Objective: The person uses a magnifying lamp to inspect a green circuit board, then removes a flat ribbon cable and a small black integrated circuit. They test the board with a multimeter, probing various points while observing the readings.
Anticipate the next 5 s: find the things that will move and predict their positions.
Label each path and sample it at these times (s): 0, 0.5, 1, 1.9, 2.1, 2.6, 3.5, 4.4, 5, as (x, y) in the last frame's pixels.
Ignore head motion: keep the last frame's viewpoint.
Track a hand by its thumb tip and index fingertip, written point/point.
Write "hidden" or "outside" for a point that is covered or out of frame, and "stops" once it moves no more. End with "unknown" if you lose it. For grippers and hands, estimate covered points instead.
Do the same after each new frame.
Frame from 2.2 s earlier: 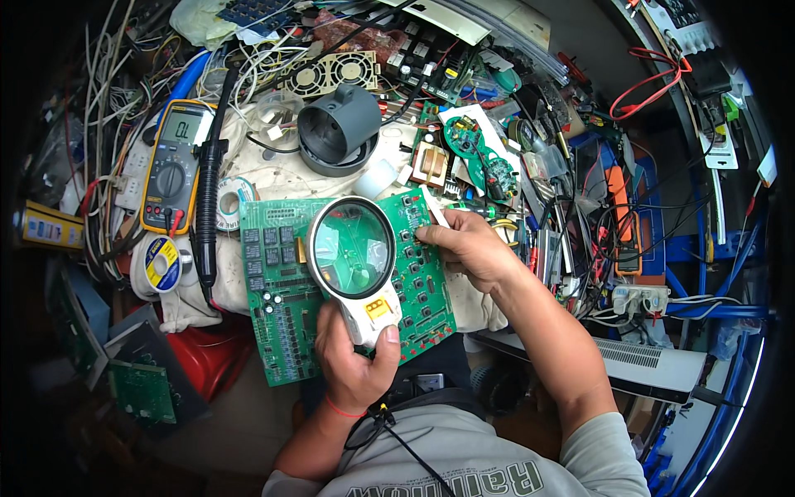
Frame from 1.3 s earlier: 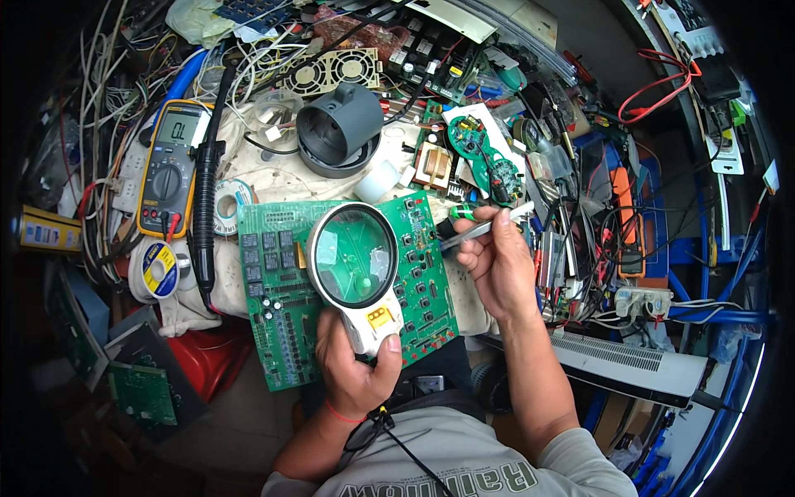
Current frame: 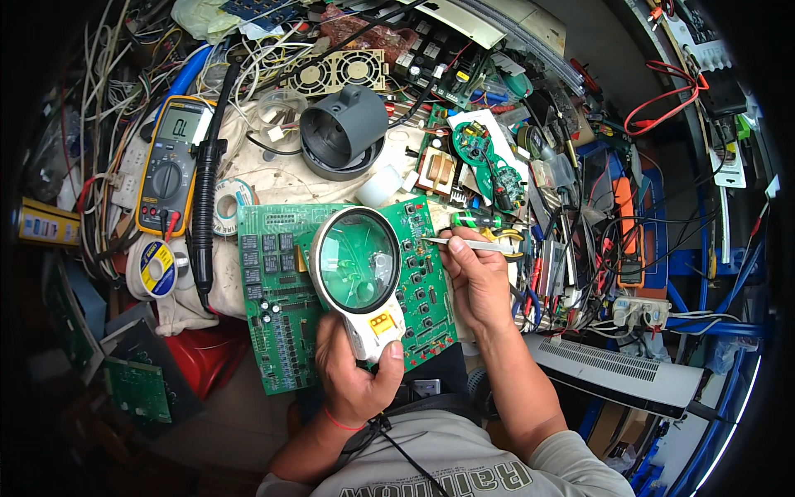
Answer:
metal tweezers: (472, 245) (468, 238) (468, 239) (467, 246) (466, 245) (466, 238) (439, 217) stops
right hand: (456, 240)/(448, 228) (454, 235)/(446, 225) (452, 238)/(446, 226) (454, 244)/(447, 231) (452, 242)/(445, 232) (458, 235)/(447, 225) (418, 241)/(427, 248) (419, 243)/(421, 246) (418, 243)/(421, 244)

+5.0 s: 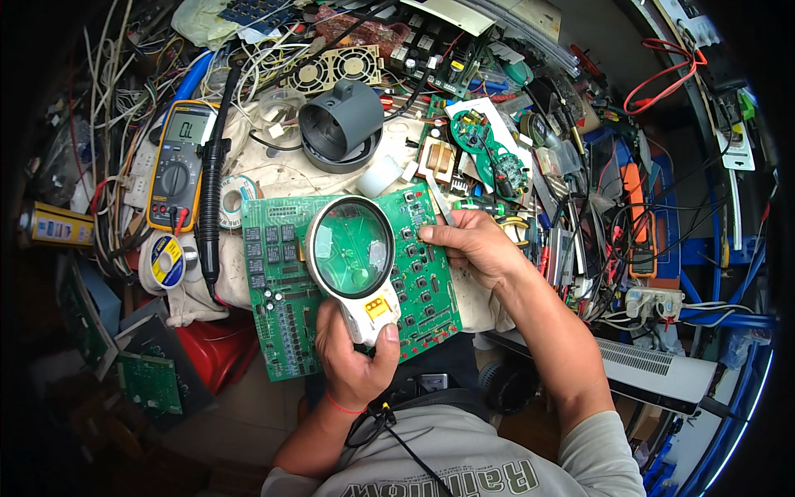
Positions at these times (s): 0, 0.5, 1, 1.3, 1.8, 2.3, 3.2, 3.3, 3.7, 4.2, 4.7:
white handheld magnifying glass: hidden (331, 264) (307, 297) (314, 299) (370, 320) (523, 237) (537, 244) (536, 243) (543, 246) (554, 254) (554, 254)
metal tweezers: (440, 203) (485, 226) (485, 259) (492, 264) (499, 269) stops
green circuit board with buttons and digit display: (399, 273) (398, 277) (398, 277) (398, 277) (398, 277) (398, 277) (383, 280) (386, 282) stops
long clear plastic IC tube: (504, 21) (504, 21) (504, 21) (504, 21) (504, 21) (504, 21) (504, 21) (504, 21) (504, 21) (504, 21) outside
right hand: (421, 232)/(425, 233) (472, 239)/(470, 227) (483, 270)/(490, 253) (484, 278)/(499, 254) (425, 392)/(421, 342) (520, 297)/(515, 280) (524, 288)/(517, 282) (525, 289)/(521, 279) (547, 285)/(551, 273) (561, 55)/(535, 62) (543, 51)/(534, 60)

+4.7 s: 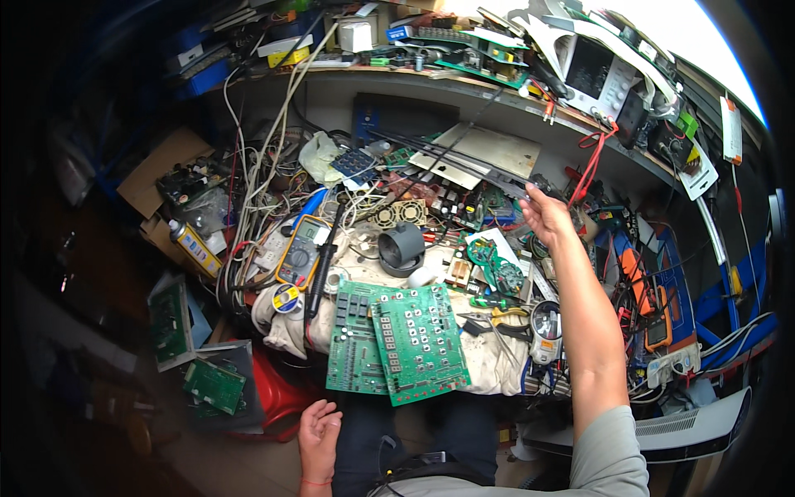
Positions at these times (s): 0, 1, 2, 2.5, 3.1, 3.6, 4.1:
long clear plastic IC tube: (453, 155) (469, 374) (341, 479) outside outside (369, 496) (380, 480)
left hand: (336, 418)/(322, 400) (373, 430)/(373, 407) (415, 454)/(420, 439) (438, 459)/(441, 441) (432, 458)/(436, 443) (431, 447)/(436, 434) (444, 408)/(449, 392)
right hand: (528, 183)/(527, 192) (612, 429)/(606, 425) (467, 436)/(471, 424) (453, 435)/(462, 431) (451, 437)/(457, 433) (451, 428)/(462, 427) (452, 391)/(466, 386)

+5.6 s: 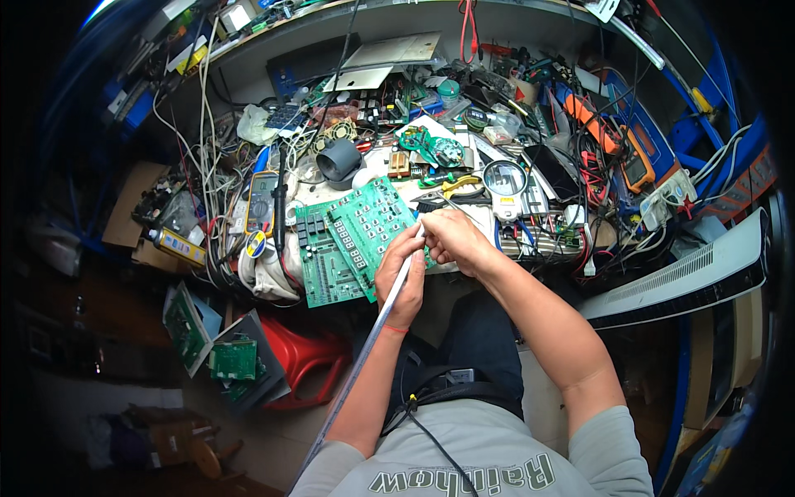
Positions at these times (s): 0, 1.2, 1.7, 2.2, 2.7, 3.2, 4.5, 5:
metal tweezers: hidden hidden (470, 209) (416, 247) (412, 247) (413, 245) (447, 227) (453, 228)
long clear plastic IC tube: (368, 347) (314, 341) (303, 334) (300, 336) (303, 342) (305, 339) (319, 333) (276, 335)
left hand: (419, 253)/(421, 239) (367, 250)/(378, 234) (357, 247)/(373, 232) (356, 257)/(372, 243) (359, 262)/(372, 246) (361, 260)/(376, 245) (371, 272)/(385, 259) (398, 269)/(407, 262)
right hand: (424, 221)/(425, 238) (464, 223)/(467, 215) (468, 212)/(472, 202) (425, 258)/(419, 235) (426, 258)/(421, 242) (420, 254)/(418, 244) (452, 226)/(451, 213) (427, 267)/(416, 254)

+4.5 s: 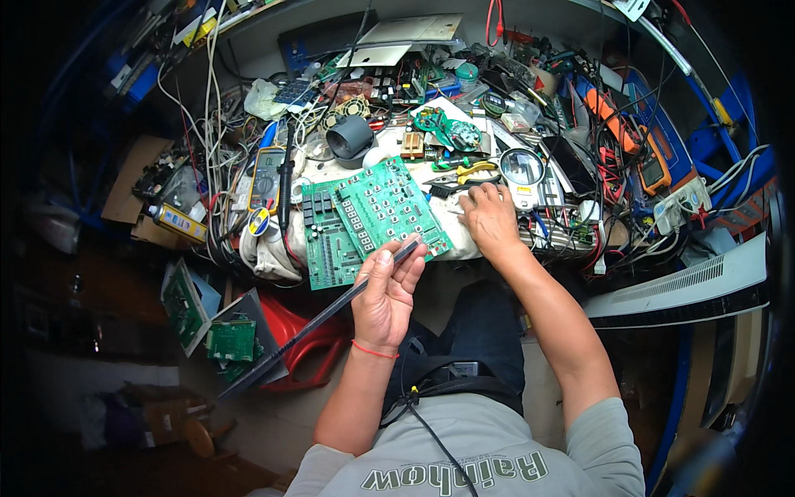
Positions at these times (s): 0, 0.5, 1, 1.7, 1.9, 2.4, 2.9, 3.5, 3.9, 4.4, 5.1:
long clear plastic IC tube: (322, 318) (276, 319) (314, 302) (312, 311) (310, 312) (312, 311) (311, 317) (324, 323) (320, 326) stops
left hand: (380, 256)/(396, 243) (408, 254)/(418, 248) (385, 260)/(402, 252) (372, 270)/(389, 260) (372, 272)/(389, 263) (375, 273)/(392, 264) (374, 271)/(391, 261) (377, 279)/(388, 262) (364, 282)/(376, 266) stops
right hand: (464, 212)/(464, 199) (438, 254)/(427, 239) (446, 246)/(438, 235) (467, 217)/(467, 204) (468, 213)/(466, 204) (468, 203)/(473, 195) (453, 210)/(462, 206) (452, 207)/(458, 203) (452, 214)/(457, 210) (460, 218)/(459, 210) (447, 201)/(449, 197)

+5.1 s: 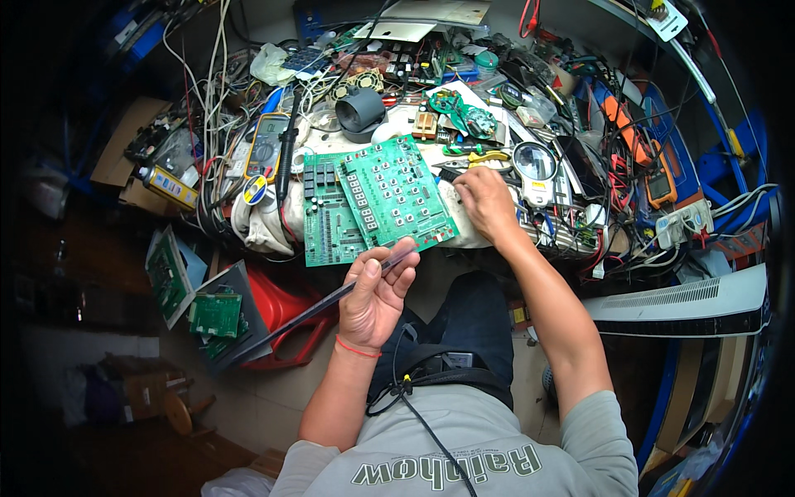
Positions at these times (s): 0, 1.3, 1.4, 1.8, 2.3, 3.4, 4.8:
long clear plastic IC tube: (316, 309) (336, 361) (340, 362) (341, 371) (324, 361) (522, 76) (433, 19)
left hand: (367, 264)/(382, 249) (426, 297)/(426, 269) (429, 303)/(429, 276) (433, 318)/(435, 290) (429, 318)/(435, 297) (363, 329)/(368, 327) (355, 329)/(359, 326)
right hand: (456, 187)/(457, 182) (445, 271)/(448, 245) (448, 274)/(449, 251) (453, 287)/(456, 267) (453, 294)/(448, 269) (649, 181)/(645, 174) (573, 54)/(539, 63)

